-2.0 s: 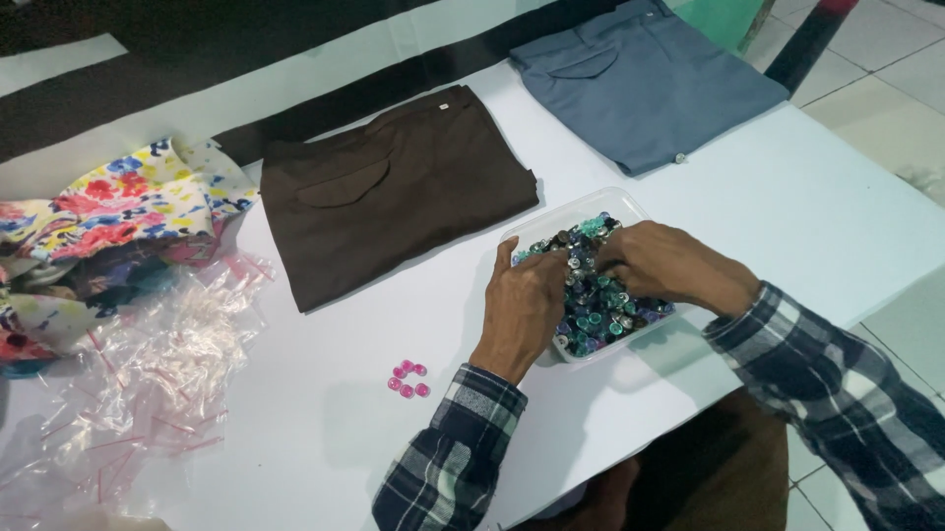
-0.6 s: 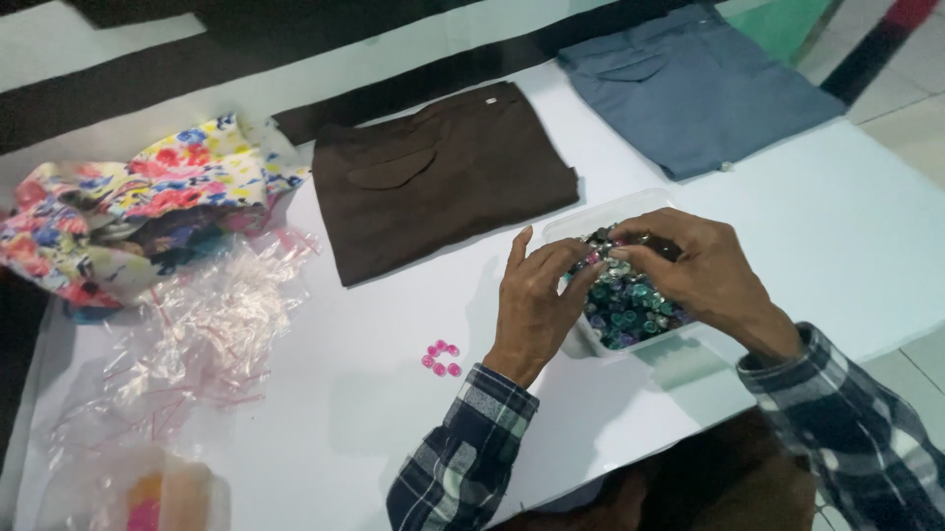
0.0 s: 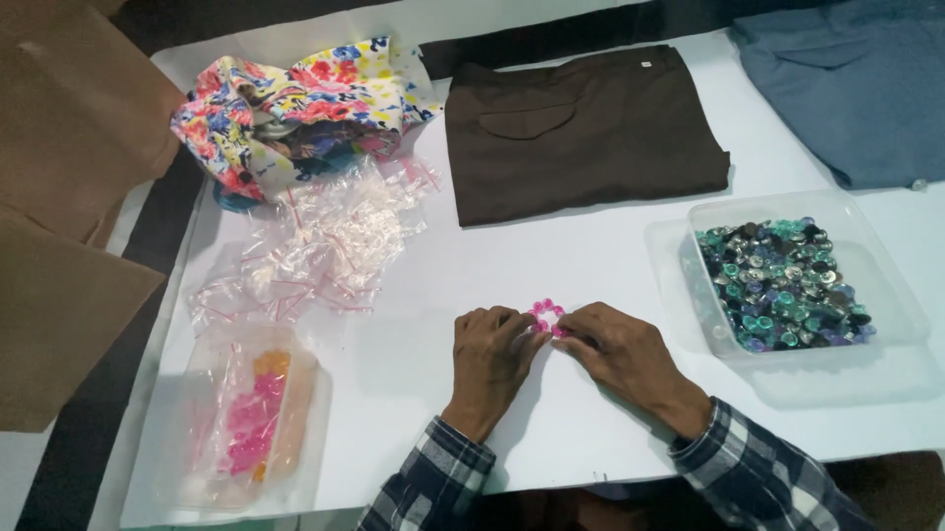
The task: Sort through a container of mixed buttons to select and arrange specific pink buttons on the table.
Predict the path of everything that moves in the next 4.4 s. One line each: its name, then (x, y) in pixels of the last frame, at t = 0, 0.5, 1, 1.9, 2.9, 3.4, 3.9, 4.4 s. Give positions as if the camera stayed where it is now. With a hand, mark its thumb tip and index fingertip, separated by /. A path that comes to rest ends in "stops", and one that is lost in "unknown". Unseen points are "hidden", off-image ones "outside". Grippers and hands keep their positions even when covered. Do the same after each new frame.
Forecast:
small clear zip bag: hidden hidden hidden hidden (390, 237) (388, 231) (490, 250) (486, 272)
bunch of pink buttons: (548, 317) (538, 318) (526, 313) (490, 315) stops
left hand: (545, 335)/(535, 323) (537, 338)/(525, 321) (531, 328)/(522, 312) (363, 263)/(348, 238) (368, 235)/(370, 225) (362, 240)/(364, 234) (473, 276)/(478, 274) (513, 299)/(516, 294)
right hand: (558, 338)/(557, 321) (564, 343)/(563, 318) (556, 327)/(554, 306) (383, 258)/(365, 213) (398, 241)/(399, 215) (411, 212)/(415, 208) (498, 313)/(501, 276) (521, 313)/(515, 293)

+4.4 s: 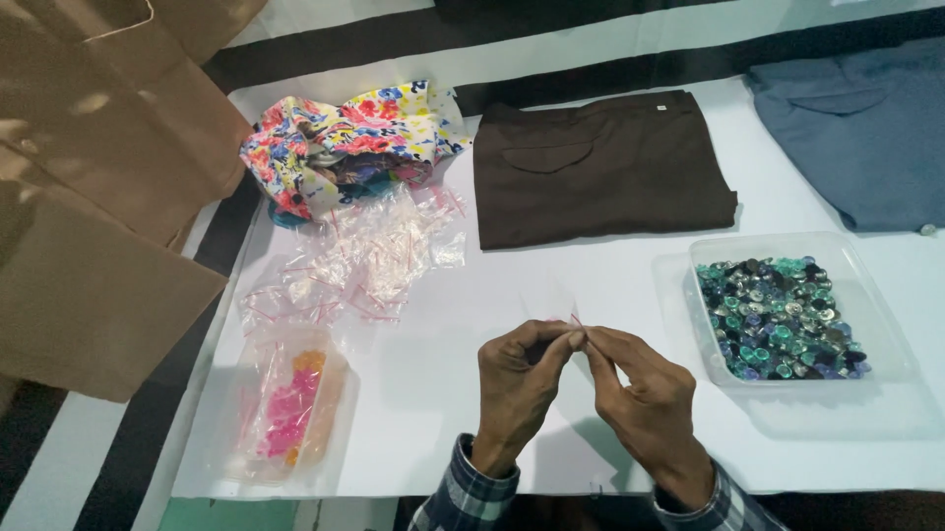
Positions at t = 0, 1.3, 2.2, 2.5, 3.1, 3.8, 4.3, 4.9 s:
small clear zip bag: (552, 305) (567, 311) (574, 324) (570, 329) (517, 315) (526, 324) (511, 326) (488, 276)
left hand: (581, 335)/(584, 330) (556, 331)/(570, 304) (560, 326)/(571, 318) (558, 326)/(564, 342) (501, 317)/(513, 303) (511, 325)/(524, 310) (494, 316)/(509, 292) (468, 304)/(473, 297)
right hand: (585, 349)/(580, 328) (597, 355)/(581, 332) (592, 347)/(585, 326) (600, 344)/(577, 320) (570, 351)/(571, 339) (573, 358)/(568, 341) (571, 348)/(570, 336) (558, 338)/(547, 326)

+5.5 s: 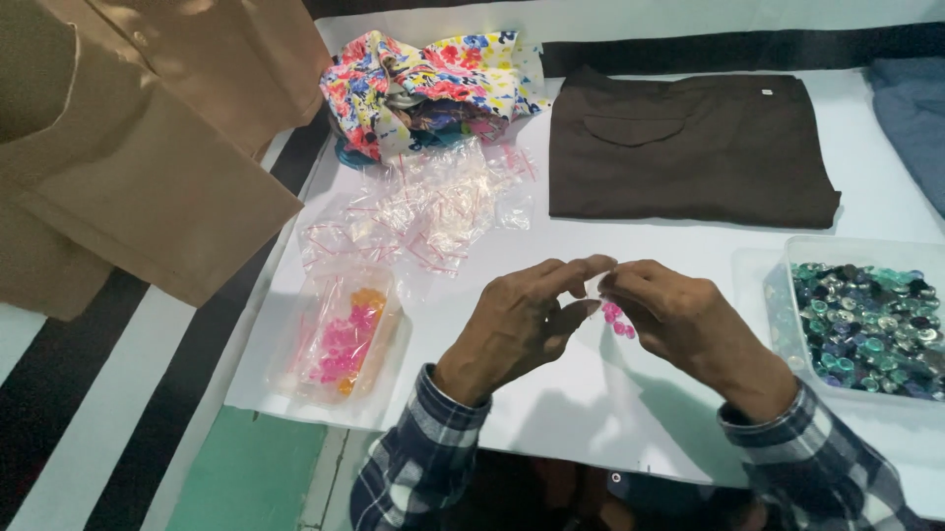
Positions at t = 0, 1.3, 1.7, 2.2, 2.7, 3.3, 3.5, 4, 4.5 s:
small clear zip bag: (594, 283) (603, 330) (601, 313) (591, 308) (598, 305) (591, 303) (583, 304) stops
left hand: (584, 306)/(607, 266) (595, 352)/(590, 346) (586, 326)/(597, 319) (570, 314)/(585, 307) (572, 310)/(584, 308) (566, 309)/(578, 308) stops
right hand: (619, 294)/(596, 286) (635, 363)/(614, 340) (621, 326)/(602, 314) (625, 336)/(621, 321) (638, 312)/(636, 295) (627, 292)/(618, 279) (646, 306)/(635, 279) (637, 299)/(631, 285) (602, 303)/(589, 284)

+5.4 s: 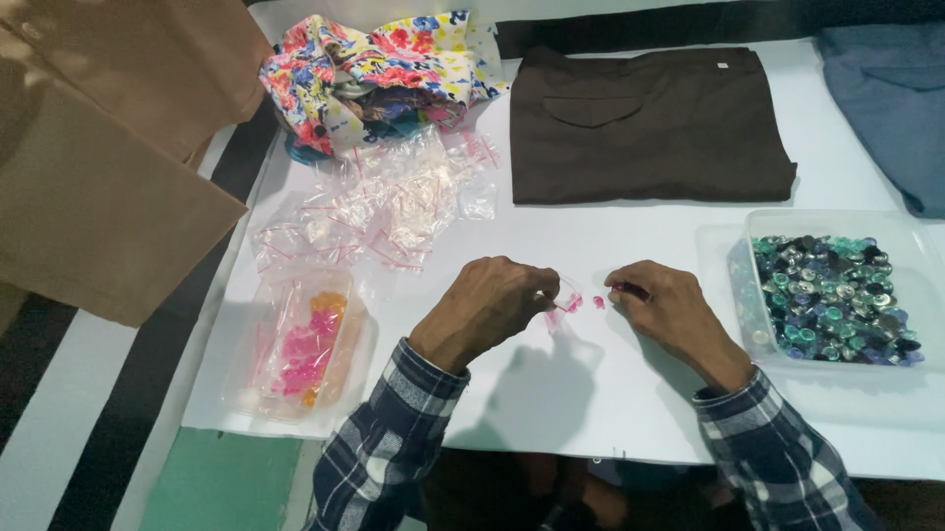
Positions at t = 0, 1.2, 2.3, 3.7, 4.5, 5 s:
small clear zip bag: (560, 307) (552, 300) (558, 303) (581, 309) (564, 304) (560, 300)
bunch of pink buttons: (574, 302) (579, 300) (554, 317) (582, 331) (558, 319) (554, 315)
left hand: (539, 305)/(552, 302) (529, 304)/(544, 295) (534, 307)/(551, 298) (552, 313)/(569, 298) (565, 283)/(568, 272) (568, 284)/(561, 275)
right hand: (614, 294)/(610, 279) (593, 309)/(590, 289) (582, 318)/(570, 304) (582, 290)/(565, 279) (577, 269)/(571, 269) (579, 275)/(568, 270)

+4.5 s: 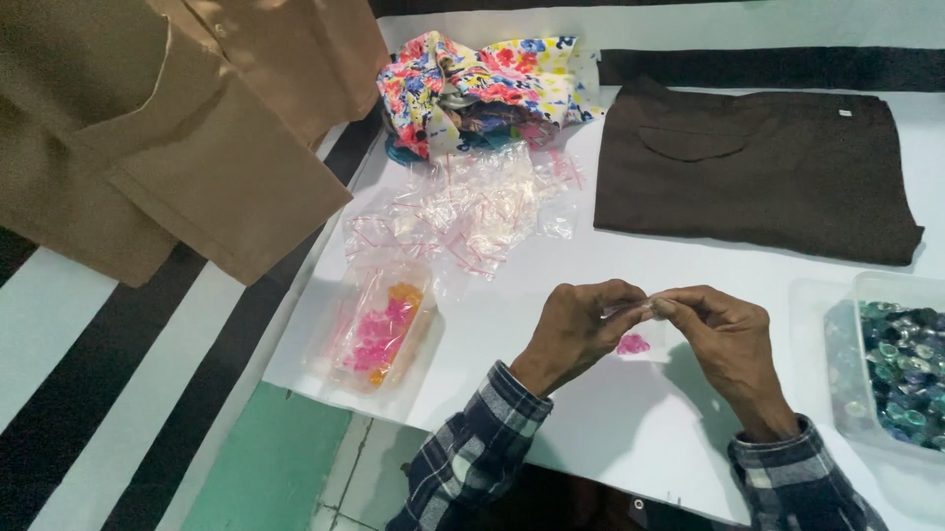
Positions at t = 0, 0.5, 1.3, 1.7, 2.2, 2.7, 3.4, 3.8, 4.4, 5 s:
small clear zip bag: (638, 332) (634, 327) (416, 257) (409, 278) (409, 285) (400, 284) stops
bunch of pink buttons: (632, 345) (630, 341) (427, 271) (411, 281) (412, 285) stops
left hand: (642, 311)/(647, 300) (645, 312)/(639, 302) (387, 243)/(383, 238) (402, 262)/(397, 239) (406, 278)/(403, 267) (592, 283)/(597, 268) (877, 396)/(891, 402) (887, 384)/(914, 390) (864, 376)/(897, 382) (877, 362)/(910, 357)
right hand: (656, 299)/(650, 299) (658, 306)/(646, 299) (436, 257)/(437, 239) (412, 289)/(410, 267) (412, 298)/(417, 278) (686, 309)/(703, 272) outside/(922, 432) outside/(942, 352) outside/(930, 376) outside

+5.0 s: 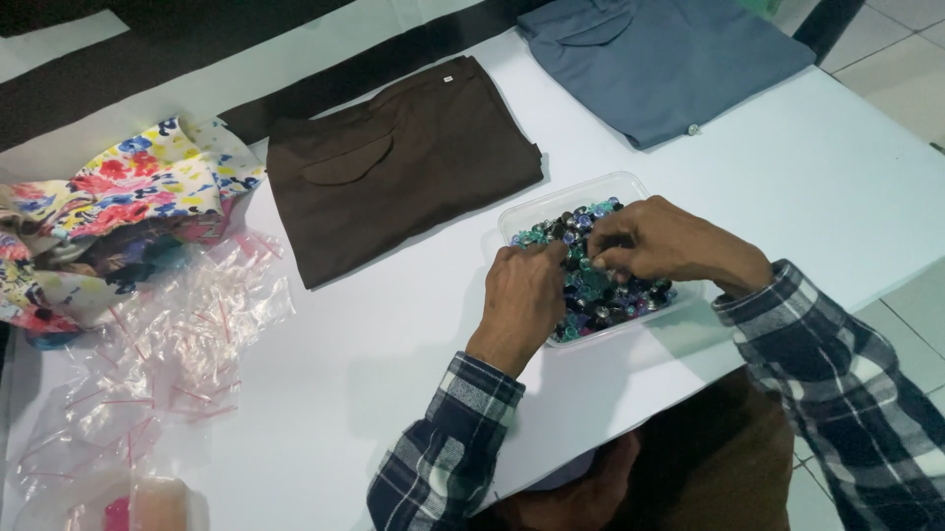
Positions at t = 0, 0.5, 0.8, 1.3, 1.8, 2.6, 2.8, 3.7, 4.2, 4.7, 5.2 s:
left hand: (547, 282)/(562, 264) (560, 271)/(576, 251) (566, 271)/(580, 256) (586, 272)/(584, 251) (576, 263)/(580, 249) (581, 256)/(583, 245) (582, 258)/(583, 245) (580, 262)/(583, 251) (573, 263)/(579, 252) stops
right hand: (596, 257)/(589, 258) (620, 274)/(612, 271) (635, 272)/(631, 276) (597, 250)/(587, 249) (615, 236)/(599, 234) (622, 231)/(607, 236) (636, 248)/(630, 251) (639, 242)/(636, 231) (625, 213)/(610, 218) (616, 239)/(612, 239) (612, 245)/(597, 237)

